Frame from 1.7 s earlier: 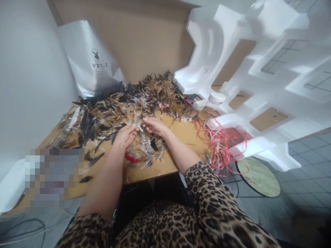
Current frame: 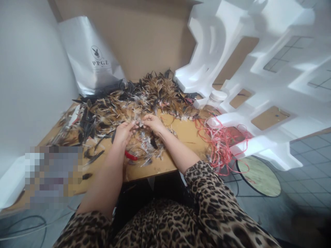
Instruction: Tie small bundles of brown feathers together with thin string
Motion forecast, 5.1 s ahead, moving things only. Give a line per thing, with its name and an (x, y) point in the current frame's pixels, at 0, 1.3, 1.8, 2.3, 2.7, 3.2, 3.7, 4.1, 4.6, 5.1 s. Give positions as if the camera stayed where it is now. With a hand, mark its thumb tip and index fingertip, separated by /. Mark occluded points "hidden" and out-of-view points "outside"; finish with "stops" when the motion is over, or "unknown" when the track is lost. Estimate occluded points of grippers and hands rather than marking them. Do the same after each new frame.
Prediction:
left hand: (136, 122)/(135, 124) (139, 125)/(138, 125) (141, 127)/(141, 127) (142, 126)/(141, 127) (138, 124)/(137, 125) (140, 125)/(140, 126) (141, 125)/(140, 127) (137, 122)/(136, 124) (130, 121)/(130, 120) (128, 120)/(128, 120)
right hand: (141, 122)/(144, 120) (140, 121)/(143, 123) (139, 121)/(143, 123) (141, 121)/(143, 121) (141, 119)/(143, 120) (139, 122)/(142, 123) (140, 120)/(145, 123) (137, 124)/(138, 124) (143, 119)/(144, 121) (147, 118)/(147, 119)

